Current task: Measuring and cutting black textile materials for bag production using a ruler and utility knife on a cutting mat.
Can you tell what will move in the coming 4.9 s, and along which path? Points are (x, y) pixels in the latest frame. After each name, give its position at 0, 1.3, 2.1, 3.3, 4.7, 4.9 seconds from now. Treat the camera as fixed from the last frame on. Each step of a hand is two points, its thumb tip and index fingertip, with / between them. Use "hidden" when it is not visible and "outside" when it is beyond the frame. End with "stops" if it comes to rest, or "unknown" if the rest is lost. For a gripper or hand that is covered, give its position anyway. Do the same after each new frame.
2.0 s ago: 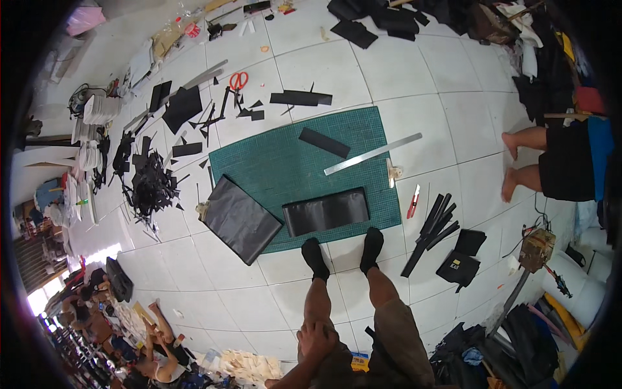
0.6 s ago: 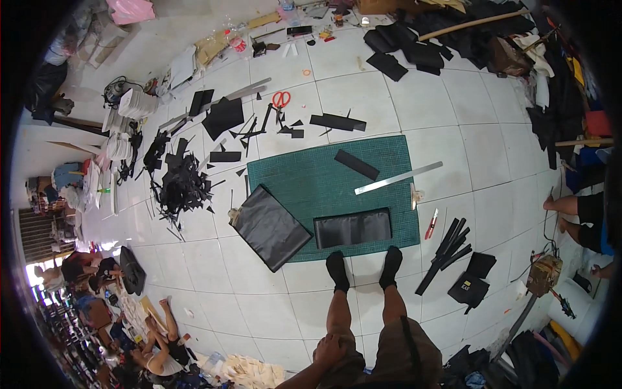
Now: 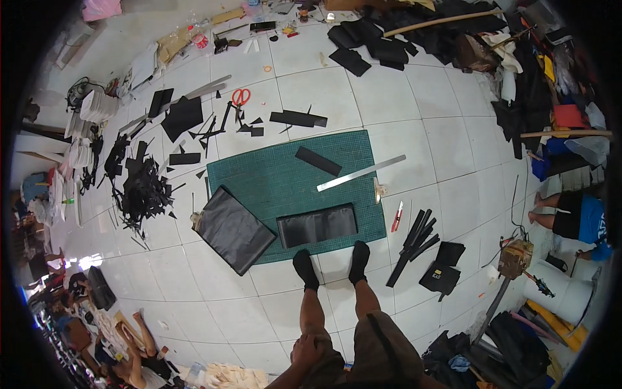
folded black fabric stack: (317, 226) (317, 226) (323, 221) (315, 204) (311, 196) (311, 197)
black rectangular fabric strip: (319, 161) (319, 161) (349, 146) (387, 133) stops
short steel ruler: (362, 172) (362, 172) (362, 172) (357, 159) (339, 195) (338, 195)
left hand: (320, 344)/(313, 338) (286, 246)/(283, 238) (312, 228)/(309, 213) (306, 202)/(300, 192) (318, 208)/(312, 187) (318, 208)/(312, 188)
right hand: (412, 369)/(401, 370) (364, 227)/(363, 220) (363, 155)/(367, 152) (389, 182)/(391, 180) (361, 221)/(363, 212) (361, 221)/(362, 212)

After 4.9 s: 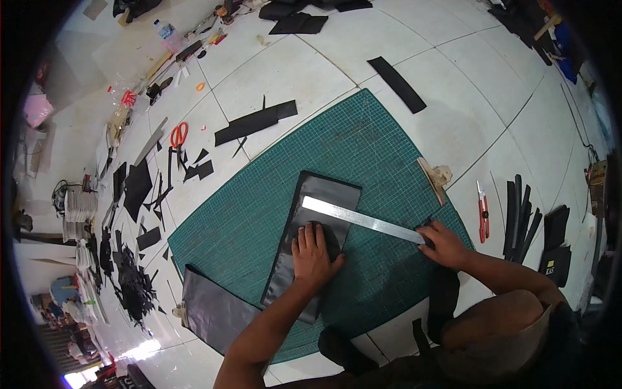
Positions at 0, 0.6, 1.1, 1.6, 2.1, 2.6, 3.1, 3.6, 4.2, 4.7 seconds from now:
folded black fabric stack: (314, 243) (314, 243) (314, 243) (314, 243) (314, 243) (314, 243) (309, 247) (309, 250) (302, 225) (281, 242)
short steel ruler: (366, 221) (364, 219) (363, 220) (360, 221) (360, 220) (376, 179) (409, 166) stops
left hand: (341, 256)/(316, 225) (343, 250)/(331, 222) (343, 246)/(328, 217) (343, 244)/(323, 212) (344, 243)/(323, 212) (316, 251)/(298, 226) (290, 307)/(278, 309) (281, 296)/(280, 291) (252, 261)/(242, 249) (226, 222)/(224, 216)
right hand: (423, 248)/(419, 232) (422, 243)/(419, 228) (417, 237)/(418, 231) (412, 236)/(414, 233) (413, 237)/(417, 233) (425, 219)/(429, 217) (353, 185)/(345, 157) (329, 196)/(331, 178) (379, 196)/(383, 185) (361, 266)/(365, 254)

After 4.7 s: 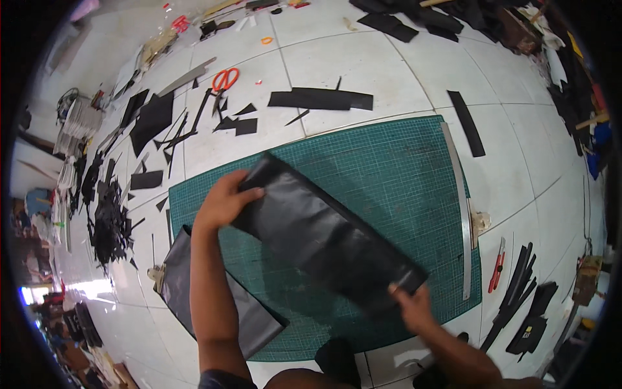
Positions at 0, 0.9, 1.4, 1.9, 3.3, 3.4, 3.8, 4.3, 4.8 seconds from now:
folded black fabric stack: (326, 236) (338, 254) (340, 245) stops
long steel ruler: (165, 92) (165, 92) (165, 92) (165, 92) (165, 92) (165, 92) (165, 92) (151, 107) (137, 103)
left hand: (264, 193)/(262, 184) (349, 236)/(327, 210) (356, 233)/(332, 208) (338, 236)/(316, 209) (221, 174)/(203, 178) (222, 175)/(203, 179) (229, 183)/(210, 187) (239, 187)/(221, 191) (233, 190)/(212, 192)
right hand: (393, 285)/(397, 273) (367, 308)/(372, 300) (454, 280)/(463, 277) (453, 266)/(460, 267) (357, 143)/(357, 136) (340, 131)/(339, 124) (237, 86)/(232, 77) (214, 70)/(211, 67) (168, 84)/(176, 89)

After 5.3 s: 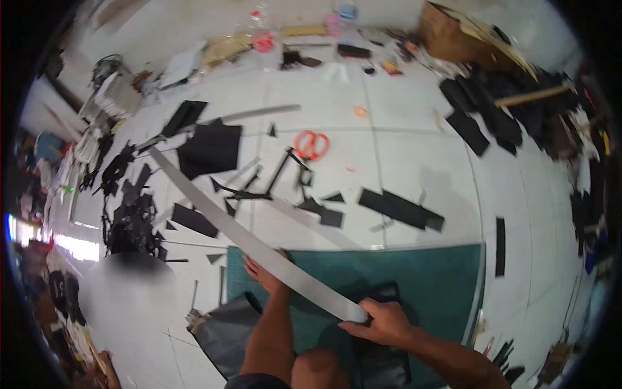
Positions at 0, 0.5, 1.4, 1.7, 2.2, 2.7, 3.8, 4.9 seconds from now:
long steel ruler: (248, 243) (381, 259) (374, 306) (374, 306) (383, 309) stops
left hand: (278, 253)/(257, 247) (274, 258)/(258, 247) (372, 329)/(372, 321) (371, 326)/(371, 311) (372, 328)/(379, 293) (372, 330)/(377, 294) (378, 334)/(373, 290) (383, 333)/(381, 300)
right hand: (343, 329)/(363, 315) outside outside outside/(396, 381) outside/(398, 381) outside/(398, 381) outside/(399, 381) (474, 349)/(487, 344)

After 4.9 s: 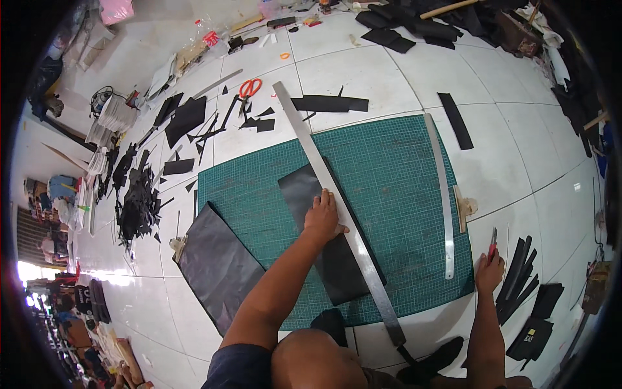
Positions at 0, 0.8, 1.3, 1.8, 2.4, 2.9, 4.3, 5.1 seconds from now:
long steel ruler: (340, 207) (340, 204) (334, 195) (335, 196) (339, 204) stops
red utility knife: (492, 248) (385, 303) (383, 305) (383, 305) (381, 246) (353, 215) (384, 268) (351, 212)
right hand: (483, 256)/(498, 248) (377, 314)/(394, 302) (383, 315)/(391, 305) (381, 314)/(392, 301) (380, 266)/(389, 252) (355, 237)/(362, 226) (388, 292)/(395, 278) (354, 234)/(361, 225)

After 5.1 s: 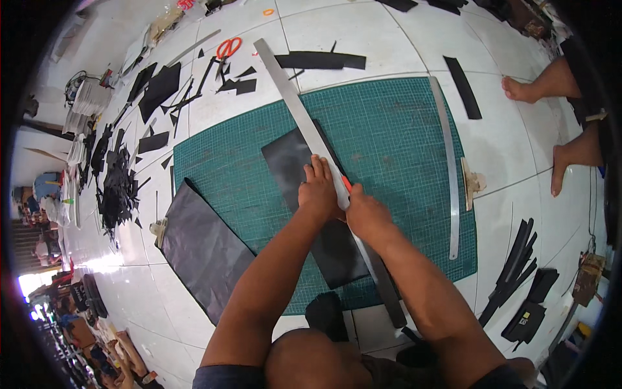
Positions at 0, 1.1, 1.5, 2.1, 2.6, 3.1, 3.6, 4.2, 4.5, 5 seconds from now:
red utility knife: (347, 184) (359, 195) (349, 189) (359, 207) (398, 286) (352, 191) (351, 189) (397, 289) (407, 256) (432, 221)
left hand: (344, 222)/(321, 159) (349, 224)/(324, 160) (346, 220)/(320, 159) (345, 222)/(320, 159) (345, 221)/(321, 157) (347, 221)/(322, 159) (346, 223)/(322, 160) (345, 223)/(320, 159) (342, 223)/(317, 157) (333, 192)/(317, 161)
right hand: (350, 208)/(358, 198) (361, 223)/(371, 212) (351, 214)/(361, 204) (367, 230)/(372, 218) (406, 304)/(413, 295) (353, 214)/(363, 206) (355, 212)/(363, 201) (402, 311)/(409, 300) (404, 290)/(414, 279) (435, 221)/(431, 223)

